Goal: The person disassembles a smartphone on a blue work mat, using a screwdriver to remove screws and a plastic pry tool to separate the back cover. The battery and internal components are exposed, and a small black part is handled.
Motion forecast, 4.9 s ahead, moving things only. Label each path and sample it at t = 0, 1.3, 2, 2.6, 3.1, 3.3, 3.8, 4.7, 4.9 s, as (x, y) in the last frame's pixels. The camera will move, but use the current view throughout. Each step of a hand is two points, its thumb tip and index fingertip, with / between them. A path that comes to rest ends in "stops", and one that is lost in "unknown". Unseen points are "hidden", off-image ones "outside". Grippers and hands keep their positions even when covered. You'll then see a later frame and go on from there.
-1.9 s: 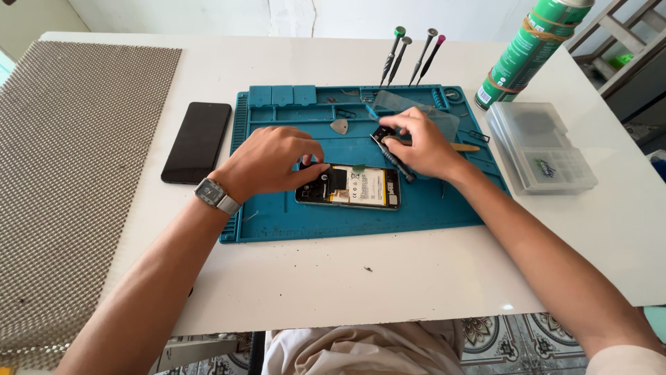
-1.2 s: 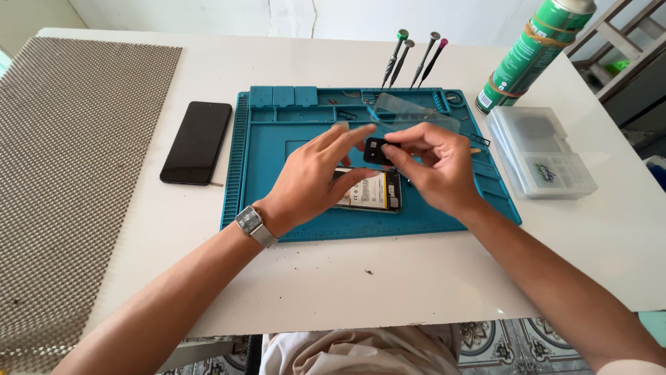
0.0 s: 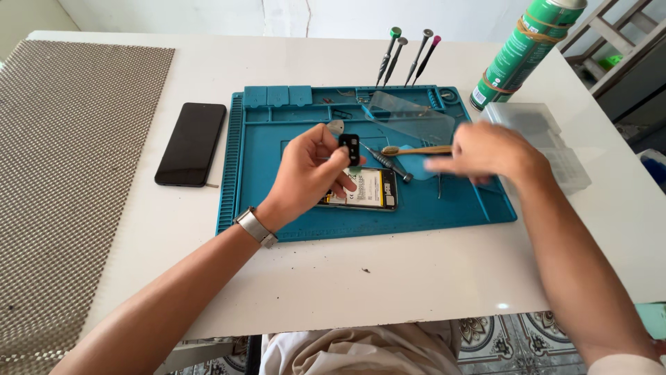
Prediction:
small black camera cover piece: (350, 149) (363, 147) (357, 150) (354, 149) (354, 153) (355, 155) (356, 149) stops
left hand: (346, 149)/(336, 154) (358, 151)/(363, 147) (361, 156)/(368, 155) (359, 156)/(366, 150) (358, 160)/(365, 154) (359, 160)/(363, 156) (361, 156)/(366, 151) (364, 158)/(366, 152) (364, 156)/(363, 156)
right hand: (434, 168)/(474, 176) (381, 153)/(372, 136) (380, 154)/(371, 141) (378, 159)/(373, 133) (374, 162)/(369, 146) (376, 163)/(370, 147) (380, 150)/(373, 140) (374, 155)/(370, 135) (375, 154)/(372, 137)

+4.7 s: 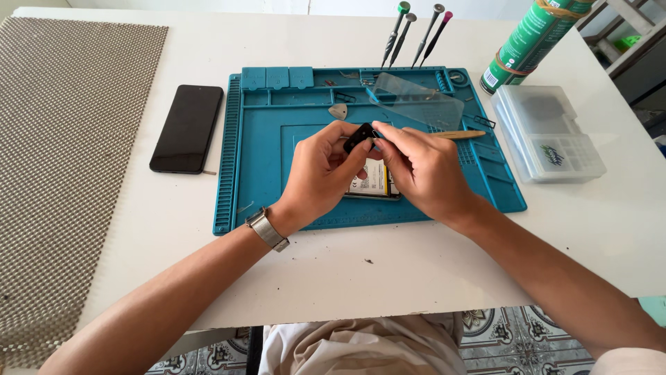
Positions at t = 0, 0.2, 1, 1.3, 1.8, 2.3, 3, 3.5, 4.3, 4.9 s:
small black camera cover piece: (359, 136) (360, 137) (361, 135) (361, 137) (360, 141) (358, 138) (361, 140) (358, 139) (368, 165) (368, 173)
gray precision screwdriver: hidden hidden hidden hidden hidden hidden hidden (387, 148) (390, 147) (430, 141)
left hand: (368, 147)/(370, 141) (368, 146)/(367, 145) (370, 147)/(372, 140) (369, 150)/(369, 144) (368, 150)/(366, 146) (367, 149)/(366, 148) (368, 151)/(366, 147) (367, 148)/(366, 142) (378, 174)/(371, 165) (377, 181)/(378, 168)
right hand: (379, 145)/(375, 123) (380, 143)/(377, 125) (377, 143)/(376, 117) (379, 143)/(379, 120) (376, 144)/(376, 127) (376, 143)/(376, 125) (375, 144)/(375, 133) (394, 121)/(394, 119) (404, 161)/(412, 157) (421, 142)/(425, 142)

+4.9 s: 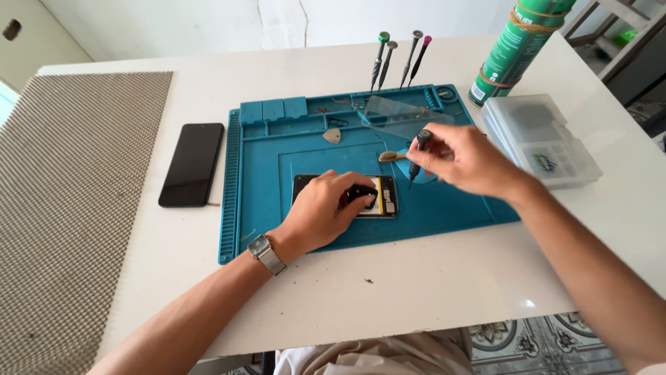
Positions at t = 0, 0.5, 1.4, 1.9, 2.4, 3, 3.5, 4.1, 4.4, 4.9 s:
gray precision screwdriver: (417, 157) (411, 154) (404, 163) (400, 164) (400, 164) (400, 164) (402, 165) (400, 168) (406, 165) (403, 163)
left hand: (370, 201)/(370, 188) (373, 204)/(370, 192) (376, 216)/(374, 189) (376, 217)/(374, 193) (378, 218)/(377, 195) (377, 218)/(375, 194) (379, 220)/(377, 194) stops
right hand: (409, 159)/(414, 158) (403, 157)/(407, 150) (397, 166)/(398, 163) (392, 167)/(395, 165) (393, 167)/(395, 166) (395, 165)/(396, 166) (393, 167)/(397, 166) (392, 170)/(396, 171) (397, 162)/(401, 162) (396, 161)/(400, 160)

